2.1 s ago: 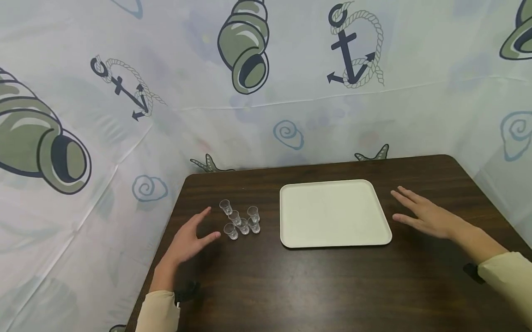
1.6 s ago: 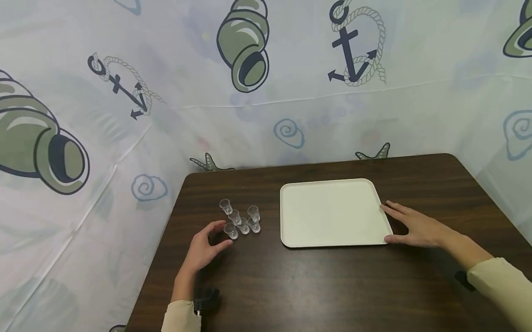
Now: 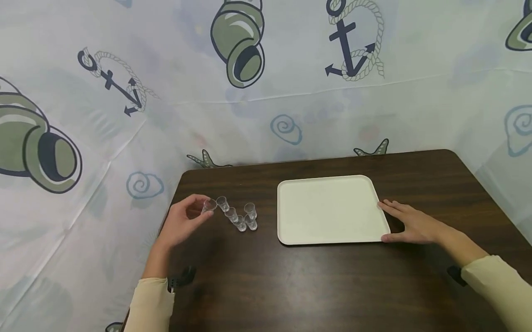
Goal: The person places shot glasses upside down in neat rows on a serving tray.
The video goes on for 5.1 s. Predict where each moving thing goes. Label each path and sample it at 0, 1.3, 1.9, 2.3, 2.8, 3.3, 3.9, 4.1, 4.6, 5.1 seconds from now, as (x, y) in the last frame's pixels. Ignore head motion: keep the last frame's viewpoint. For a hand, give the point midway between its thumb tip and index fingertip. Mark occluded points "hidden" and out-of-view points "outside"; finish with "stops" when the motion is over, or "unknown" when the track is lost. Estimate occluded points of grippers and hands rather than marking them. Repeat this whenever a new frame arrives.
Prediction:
clear shot glass: (209, 207) (336, 185) hidden hidden hidden (339, 187) stops
left hand: (206, 206) (330, 186) (332, 187) (337, 188) (340, 182) (320, 176) (257, 174) (237, 178) (218, 199) (222, 202)

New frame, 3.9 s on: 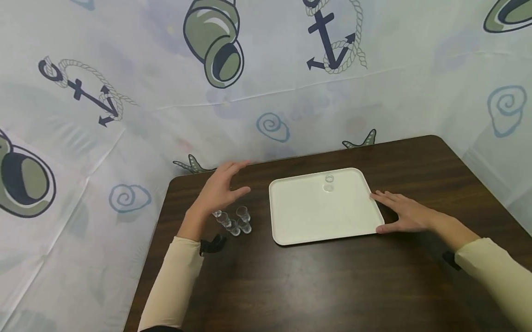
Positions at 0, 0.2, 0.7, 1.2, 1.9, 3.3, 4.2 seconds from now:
clear shot glass: (217, 213) (217, 213) (217, 213) (214, 208) (210, 209) (202, 175) (282, 184)
left hand: (244, 176) (223, 182) (206, 204) (211, 207) (205, 209) (199, 176) (278, 186)

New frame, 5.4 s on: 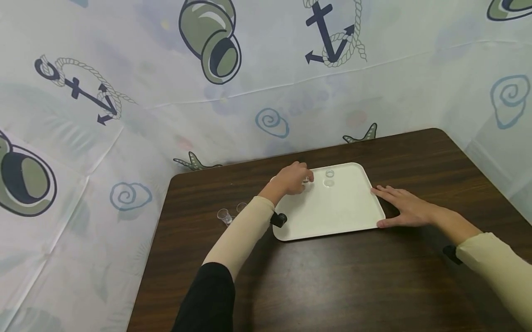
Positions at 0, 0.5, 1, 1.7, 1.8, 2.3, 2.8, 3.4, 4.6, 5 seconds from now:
clear shot glass: (224, 216) (224, 216) (224, 216) (224, 216) (224, 216) (224, 216) (224, 217) (207, 225) (216, 187) (250, 180)
left hand: (300, 183) (301, 181) (288, 175) (239, 183) (230, 187) (214, 212) (219, 216) (202, 224) (214, 186) (248, 181)

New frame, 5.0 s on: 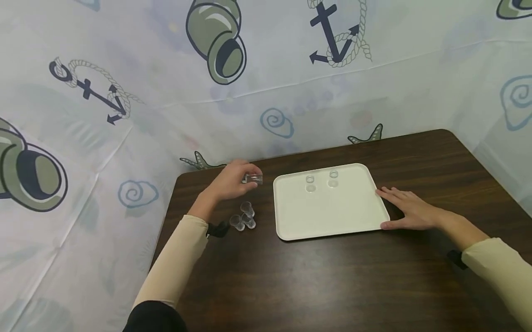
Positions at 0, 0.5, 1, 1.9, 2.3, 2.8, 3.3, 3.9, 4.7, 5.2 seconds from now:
clear shot glass: (254, 179) (283, 182) hidden hidden hidden (293, 187) stops
left hand: (252, 180) (278, 185) (283, 187) (286, 189) (288, 185) (278, 179) (247, 179) (224, 213) (230, 223) (231, 223)

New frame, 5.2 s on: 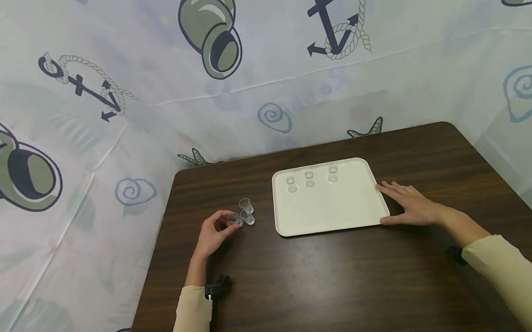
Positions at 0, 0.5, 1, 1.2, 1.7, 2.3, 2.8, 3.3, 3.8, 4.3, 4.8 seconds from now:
clear shot glass: (235, 219) (216, 217) (221, 190) (237, 186) (276, 180) (314, 184) (328, 187) (331, 187) (334, 187) stops
left hand: (229, 220) (211, 217) (216, 192) (232, 187) (275, 182) (310, 185) (322, 186) (327, 186) (331, 187) (332, 184) (290, 177)

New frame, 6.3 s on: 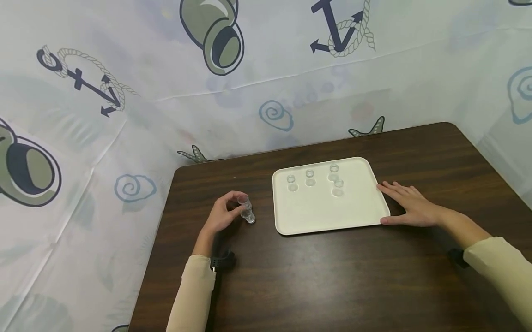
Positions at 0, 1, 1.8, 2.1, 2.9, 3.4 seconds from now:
clear shot glass: (244, 202) (213, 201) (231, 179) (254, 175) (298, 184) hidden
left hand: (239, 202) (208, 201) (228, 180) (253, 175) (293, 184) (304, 188)

